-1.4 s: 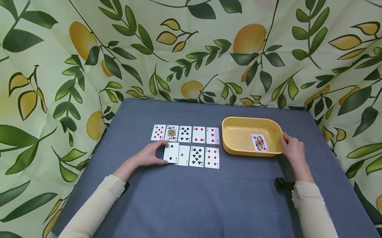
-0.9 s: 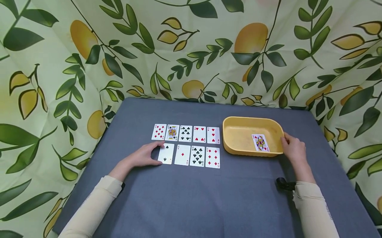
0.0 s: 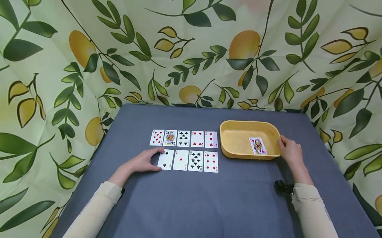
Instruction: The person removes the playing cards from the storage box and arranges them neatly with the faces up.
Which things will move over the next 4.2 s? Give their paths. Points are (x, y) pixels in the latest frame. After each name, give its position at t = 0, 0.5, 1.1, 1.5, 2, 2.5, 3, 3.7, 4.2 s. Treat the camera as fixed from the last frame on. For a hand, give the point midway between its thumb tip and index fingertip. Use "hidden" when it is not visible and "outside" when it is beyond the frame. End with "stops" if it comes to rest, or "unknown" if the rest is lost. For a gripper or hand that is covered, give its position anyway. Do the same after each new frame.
left hand: (164, 162) (164, 161) (170, 148) (188, 137) (215, 132) (237, 133) (256, 137) (261, 145) (261, 148)

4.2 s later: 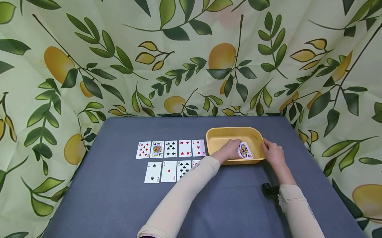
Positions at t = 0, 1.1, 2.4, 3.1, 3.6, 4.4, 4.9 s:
queen of diamonds playing card: (245, 151) (244, 150) (199, 145) (153, 162) (136, 169) stops
left hand: (246, 151) (245, 150) (199, 146) (151, 163) (134, 172) stops

